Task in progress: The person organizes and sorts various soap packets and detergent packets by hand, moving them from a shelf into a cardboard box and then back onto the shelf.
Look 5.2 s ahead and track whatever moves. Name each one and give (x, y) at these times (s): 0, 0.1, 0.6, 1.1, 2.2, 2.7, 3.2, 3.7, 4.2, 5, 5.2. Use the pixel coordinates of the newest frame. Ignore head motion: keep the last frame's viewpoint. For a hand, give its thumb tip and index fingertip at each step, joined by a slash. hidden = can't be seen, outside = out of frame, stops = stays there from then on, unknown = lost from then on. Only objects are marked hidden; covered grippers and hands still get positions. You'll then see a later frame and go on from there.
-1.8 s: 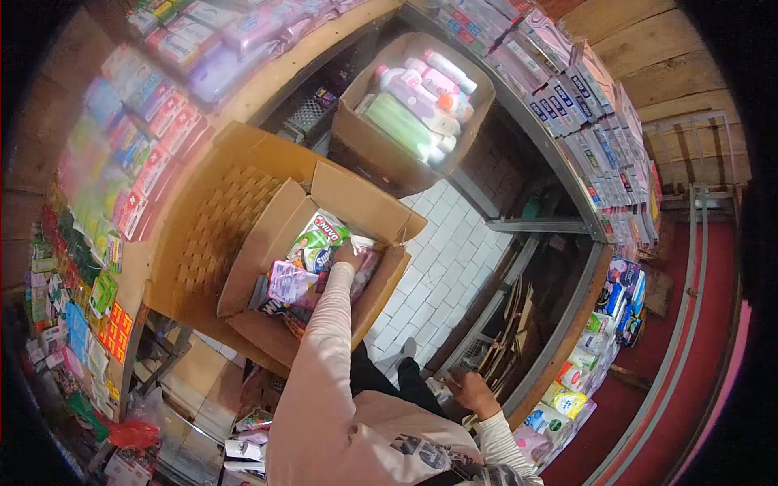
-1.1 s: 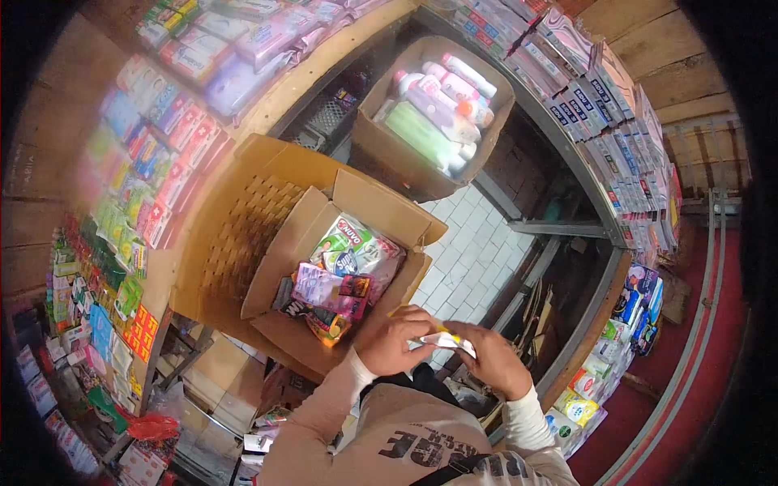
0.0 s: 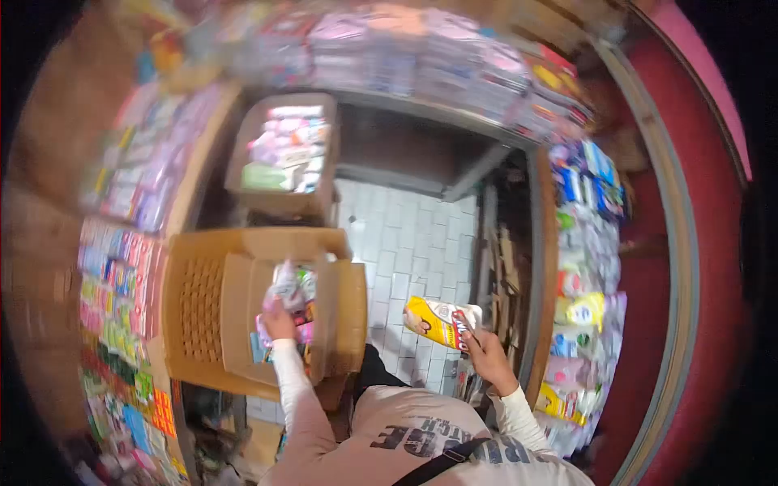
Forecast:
yellow Nuvo soap pouch: (441, 323) (472, 341) (578, 463) (605, 478) (592, 417) (614, 453) (614, 453) (614, 453) (614, 453) hidden hidden
pink Yumeda soap pouch: (282, 289) (284, 283) (532, 350) (565, 393) (560, 402) (592, 469) (629, 449) (628, 405) (607, 393) (609, 393) (612, 398)
left hand: (277, 296)/(278, 300) (278, 289)/(278, 288) (516, 343)/(510, 334) (561, 383)/(554, 376) (562, 393)/(553, 383) (587, 448)/(586, 445) (606, 430)/(609, 424) (524, 413)/(520, 409) (524, 414)/(522, 410) (518, 417)/(515, 411) (513, 419)/(511, 413)
right hand: (466, 334)/(471, 345) (490, 354)/(489, 361) (568, 469)/(562, 469) (599, 483)/(599, 481) (588, 417)/(590, 415) (585, 484)/(590, 464) (623, 461)/(621, 456) (620, 418)/(621, 415) (607, 397)/(606, 393) (610, 398)/(614, 391) (617, 398)/(621, 393)

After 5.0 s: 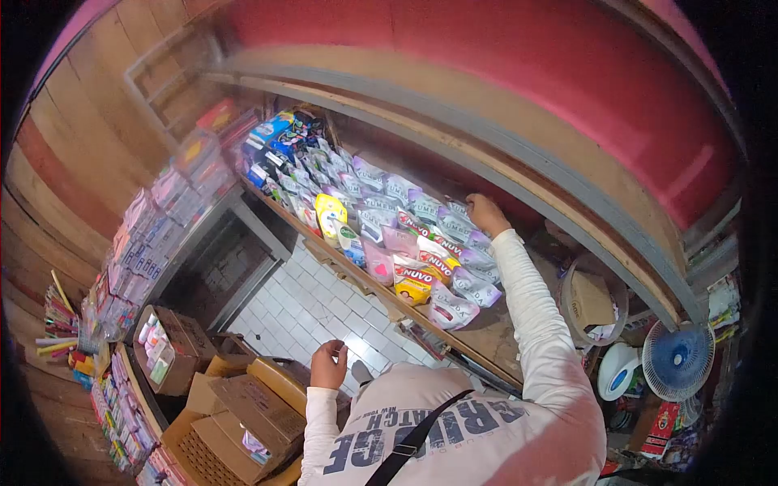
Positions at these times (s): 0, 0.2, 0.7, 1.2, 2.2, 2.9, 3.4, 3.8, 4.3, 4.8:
green Nuvo soap pouch: hidden hidden (235, 417) (235, 417) (239, 413) (220, 415) (199, 381) (228, 358) (246, 366) (237, 356)
purple Yumeda soap pouch: hidden hidden hidden hidden hidden hidden (193, 421) (220, 418) (237, 416) (209, 413)
left hand: (345, 348)/(342, 346) (345, 353)/(342, 350) (350, 419)/(345, 419) (266, 427)/(270, 427) (245, 407)/(245, 408) (232, 415)/(231, 417) (204, 386)/(200, 384) (229, 406)/(228, 405) (243, 406)/(245, 405) (216, 422)/(217, 423)
right hand: (469, 207)/(470, 198) (465, 201)/(467, 192) (351, 311)/(347, 305) (339, 378)/(337, 367) (285, 367)/(287, 362) (257, 371)/(259, 365) (192, 371)/(200, 373) (221, 354)/(232, 358) (238, 360)/(249, 364) (239, 351)/(246, 354)

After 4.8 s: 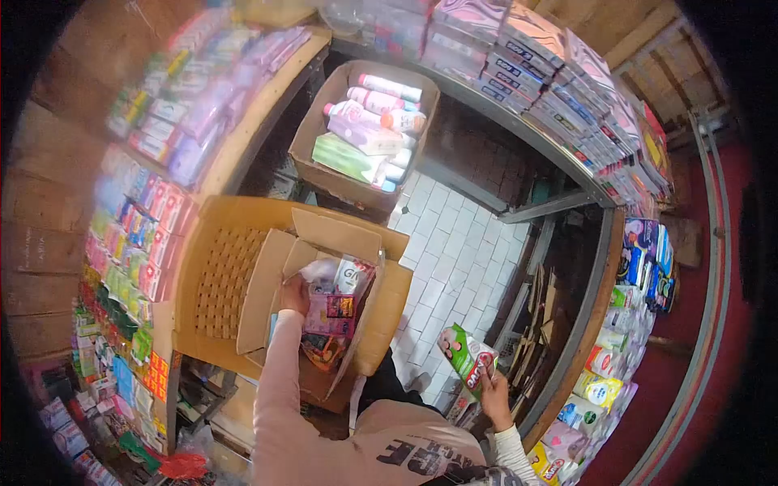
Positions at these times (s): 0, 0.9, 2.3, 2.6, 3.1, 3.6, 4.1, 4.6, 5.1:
green Nuvo soap pouch: (468, 356) (594, 478) (607, 437) (604, 431) (615, 467) (615, 467) (615, 467) hidden hidden
purple Yumeda soap pouch: (317, 272) (507, 450) (589, 419) (592, 426) (630, 476) outside (614, 473) (655, 447) (630, 417)
left hand: (305, 282)/(305, 281) (533, 420)/(514, 422) (604, 386)/(593, 384) (607, 392)/(598, 390) (631, 442)/(643, 439) (623, 430)/(629, 409) (611, 428)/(608, 422) (614, 387)/(601, 391) (585, 382)/(569, 386)
right hand: (483, 369)/(478, 373) (588, 479)/(575, 480) (607, 439)/(601, 438) (602, 436)/(597, 436) (613, 468)/(627, 447) (628, 475)/(630, 463) (606, 474)/(609, 459) (639, 446)/(642, 441) (620, 412)/(621, 408)

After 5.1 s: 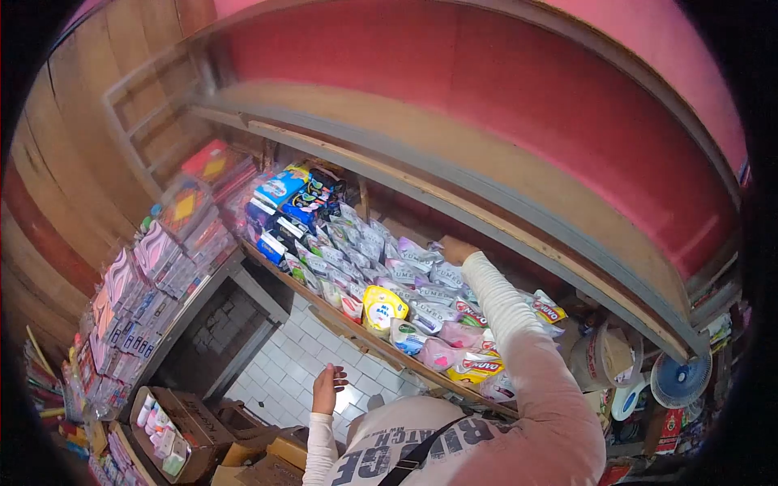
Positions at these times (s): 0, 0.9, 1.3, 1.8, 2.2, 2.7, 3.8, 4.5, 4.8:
white Giv soap pouch: hidden hidden hidden (270, 476) (270, 476) (270, 476) hidden outside outside
yellow and green Wipol pouch: hidden hidden hidden hidden hidden hidden (284, 481) outside outside
left hand: (328, 364)/(342, 370) (348, 417)/(347, 415) (366, 479)/(360, 478) outside outside outside (295, 475)/(299, 476) outside outside
right hand: (441, 251)/(442, 245) (442, 255)/(445, 237) (354, 399)/(348, 385) (341, 466)/(331, 455) (304, 483)/(297, 473) (302, 474)/(298, 466) (318, 454)/(320, 447) (302, 464)/(301, 457) (255, 484)/(268, 482)

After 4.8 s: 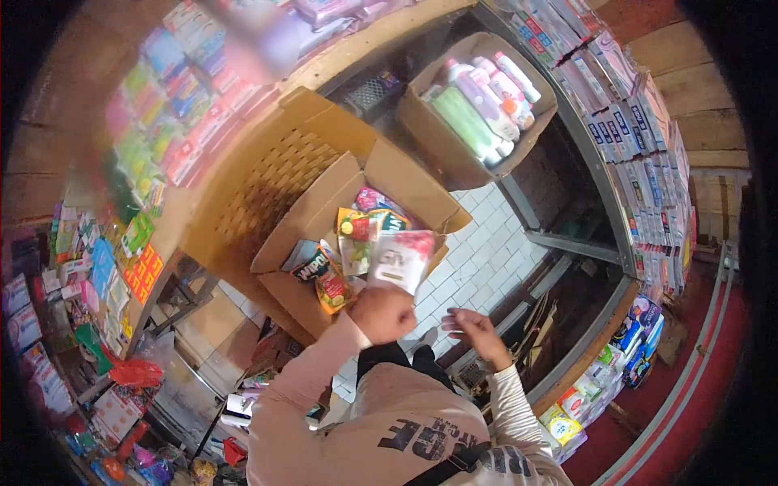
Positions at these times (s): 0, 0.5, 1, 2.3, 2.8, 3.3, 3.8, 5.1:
white Giv soap pouch: (400, 261) (460, 358) (470, 331) (470, 464) outside outside outside outside
teal soap pouch: (299, 255) (299, 255) (299, 255) (539, 320) (511, 434) (573, 460) (603, 442) (580, 434)
left hand: (408, 317)/(400, 314) (435, 396)/(432, 393) (353, 270)/(341, 267) (547, 323)/(549, 295) (525, 429)/(532, 419) (586, 454)/(590, 447) (612, 431)/(615, 432) (579, 434)/(582, 430)
right hand: (462, 314)/(449, 313) (471, 349)/(461, 350) (482, 349)/(480, 355) (468, 476)/(466, 470) outside outside outside outside

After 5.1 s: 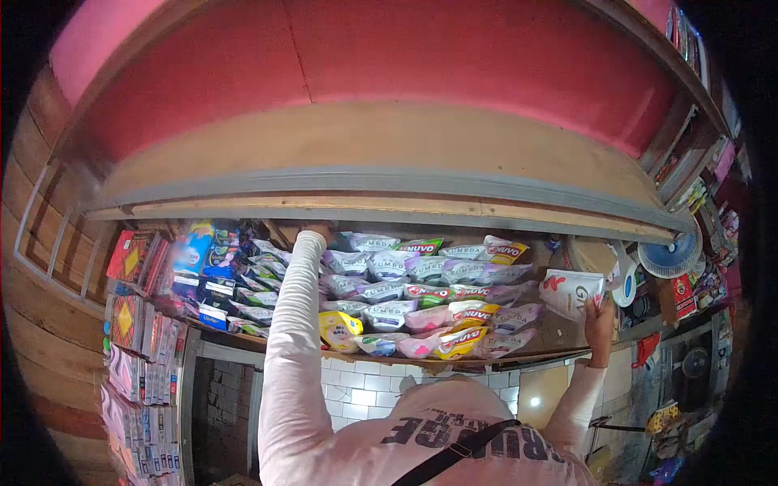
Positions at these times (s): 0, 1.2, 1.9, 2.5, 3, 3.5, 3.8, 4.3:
white Giv soap pouch: (571, 293) (543, 239) (454, 235) stops
left hand: (334, 237)/(332, 226) (341, 404)/(341, 397) (362, 456)/(357, 451) (319, 419)/(313, 410) (299, 232)/(295, 224) (319, 229)/(316, 209) (315, 231)/(313, 211) (302, 250)/(303, 235)
right hand: (589, 299)/(588, 303) (548, 231)/(546, 218) (456, 217)/(451, 204) (455, 219)/(451, 199) (354, 238)/(355, 223) (379, 278)/(380, 264) (376, 280)/(375, 269) (330, 280)/(328, 271)

